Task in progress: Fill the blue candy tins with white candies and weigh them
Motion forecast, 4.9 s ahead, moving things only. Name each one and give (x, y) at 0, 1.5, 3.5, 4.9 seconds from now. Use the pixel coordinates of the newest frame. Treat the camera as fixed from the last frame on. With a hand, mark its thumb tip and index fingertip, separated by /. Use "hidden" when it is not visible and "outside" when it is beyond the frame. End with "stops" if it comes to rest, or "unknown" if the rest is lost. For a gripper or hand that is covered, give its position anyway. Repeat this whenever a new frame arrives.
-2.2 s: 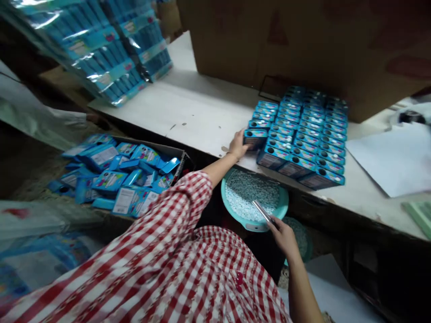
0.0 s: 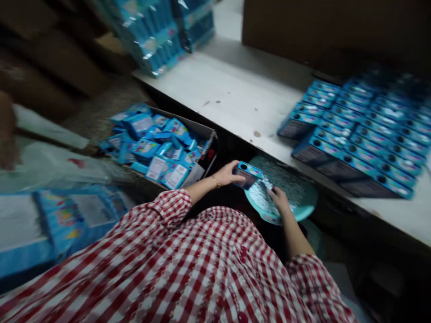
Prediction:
metal scoop: (267, 187) (271, 187) (289, 187) (272, 187)
blue candy tin: (248, 174) (260, 173) (263, 170) (256, 168)
left hand: (246, 180)/(245, 170) (257, 177)/(257, 168) (261, 177)/(261, 167) (255, 173)/(253, 164)
right hand: (268, 190)/(269, 191) (268, 189)/(267, 185) (293, 197)/(290, 196) (273, 190)/(271, 188)

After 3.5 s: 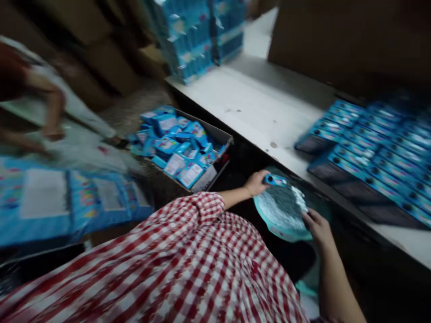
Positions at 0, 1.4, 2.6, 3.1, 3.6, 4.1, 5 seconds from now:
metal scoop: (300, 201) (282, 199) (286, 208) (289, 202) (296, 199) (319, 224) (289, 212)
blue candy tin: (275, 180) (270, 177) (276, 188) (274, 181) (280, 191) (308, 155) (312, 146)
left hand: (273, 187)/(273, 177) (267, 182)/(265, 173) (272, 191)/(275, 182) (269, 185)/(271, 176) (272, 193)/(279, 186) (303, 161)/(303, 147) (206, 165)/(213, 156)
right hand: (305, 212)/(301, 211) (283, 202)/(280, 200) (290, 216)/(289, 211) (297, 215)/(293, 209) (307, 211)/(304, 205) (326, 243)/(324, 233) (292, 223)/(293, 218)

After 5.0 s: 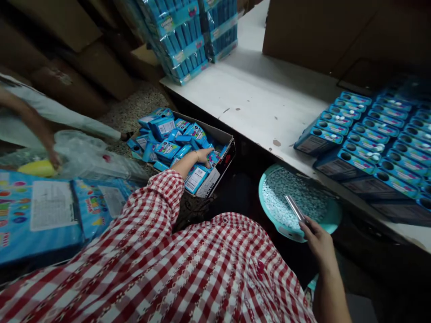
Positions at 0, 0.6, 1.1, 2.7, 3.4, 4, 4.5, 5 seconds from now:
metal scoop: (296, 210) (298, 210) (281, 196) (283, 199) (307, 197) (310, 206) (283, 196) (306, 196)
blue candy tin: (212, 157) (242, 203) (251, 209) (280, 180) (288, 186) (284, 181) (276, 173) (288, 187)
left hand: (208, 167)/(214, 157) (248, 199)/(259, 189) (248, 227)/(258, 205) (278, 188)/(279, 175) (281, 192)/(290, 182) (279, 188)/(284, 177) (275, 180)/(275, 168) (280, 192)/(289, 181)
right hand: (299, 222)/(300, 216) (306, 221)/(305, 215) (279, 201)/(279, 196) (279, 200)/(278, 198) (316, 209)/(313, 201) (318, 218)/(317, 212) (288, 205)/(286, 200) (314, 207)/(313, 201)

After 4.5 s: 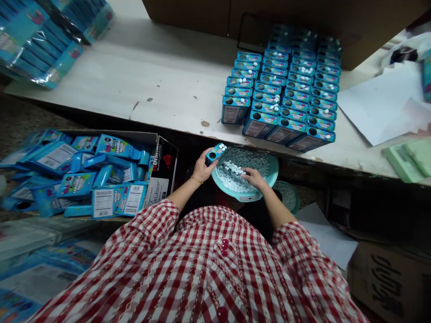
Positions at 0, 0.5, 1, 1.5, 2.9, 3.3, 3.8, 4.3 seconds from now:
metal scoop: (235, 169) (244, 163) (255, 170) (232, 168) (236, 175) (246, 170) (259, 174) (253, 179)
blue candy tin: (235, 109) (235, 109) (235, 109) (235, 109) (235, 109) (235, 109) (235, 109) (232, 119)
blue candy tin: (215, 153) (232, 160) (225, 159) (215, 153) (217, 159) (231, 162) (225, 158) (232, 120)
left hand: (217, 161)/(213, 149) (227, 169)/(231, 156) (223, 166)/(222, 154) (217, 162)/(213, 150) (217, 166)/(215, 154) (226, 170)/(230, 158) (223, 167)/(225, 155) (233, 127)/(222, 105)
right hand: (241, 175)/(239, 171) (252, 170)/(251, 165) (263, 177)/(262, 171) (238, 174)/(237, 171) (243, 181)/(241, 178) (252, 176)/(249, 169) (269, 181)/(266, 175) (260, 188)/(257, 182)

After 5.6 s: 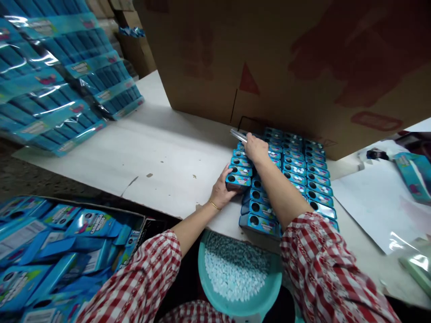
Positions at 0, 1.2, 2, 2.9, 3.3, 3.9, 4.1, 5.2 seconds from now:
metal scoop: (239, 136) (251, 287) (245, 284) (261, 269) (234, 254) (246, 268) (247, 280) (229, 258)
blue candy tin: (240, 171) (247, 156) stops
blue candy tin: (238, 182) (244, 166) stops
blue candy tin: (238, 182) (244, 166) stops
blue candy tin: hidden outside outside outside outside (211, 287) (223, 282) (211, 257)
row of blue candy tins: (242, 155) (251, 141) stops
left hand: (241, 191)/(232, 169) (104, 277)/(98, 261) outside/(125, 302) outside/(171, 321) outside/(172, 307) (207, 288)/(208, 258) (218, 283)/(219, 257) (207, 262)/(202, 243)
right hand: (243, 142)/(247, 138) (253, 321)/(258, 294) (245, 313)/(248, 289) (272, 283)/(270, 276) (235, 262)/(234, 255) (255, 289)/(249, 274) (262, 301)/(256, 286) (229, 268)/(230, 262)

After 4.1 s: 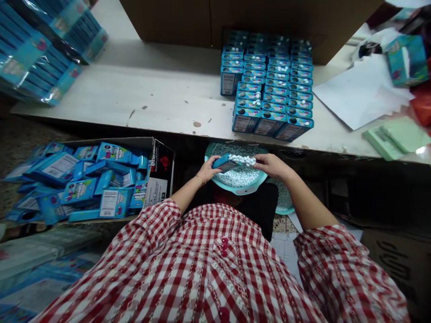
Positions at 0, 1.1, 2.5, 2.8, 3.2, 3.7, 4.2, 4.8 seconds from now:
metal scoop: (242, 161) (231, 167) (238, 167) (230, 163) (233, 156) (235, 156) (230, 167) (236, 156)
blue candy tin: (224, 163) (214, 153) (215, 154) (207, 152) (221, 157) (223, 157) (216, 151) (219, 156)
left hand: (222, 170)/(221, 159) (212, 163)/(206, 154) (212, 162)/(207, 153) (206, 160)/(199, 151) (217, 164)/(218, 154) (218, 164)/(217, 155) (213, 161)/(207, 152) (216, 163)/(215, 153)
right hand: (253, 166)/(249, 164) (232, 172)/(232, 170) (241, 171)/(240, 168) (235, 168)/(234, 165) (245, 162)/(243, 156) (246, 160)/(245, 156) (230, 170)/(230, 168) (246, 163)/(243, 159)

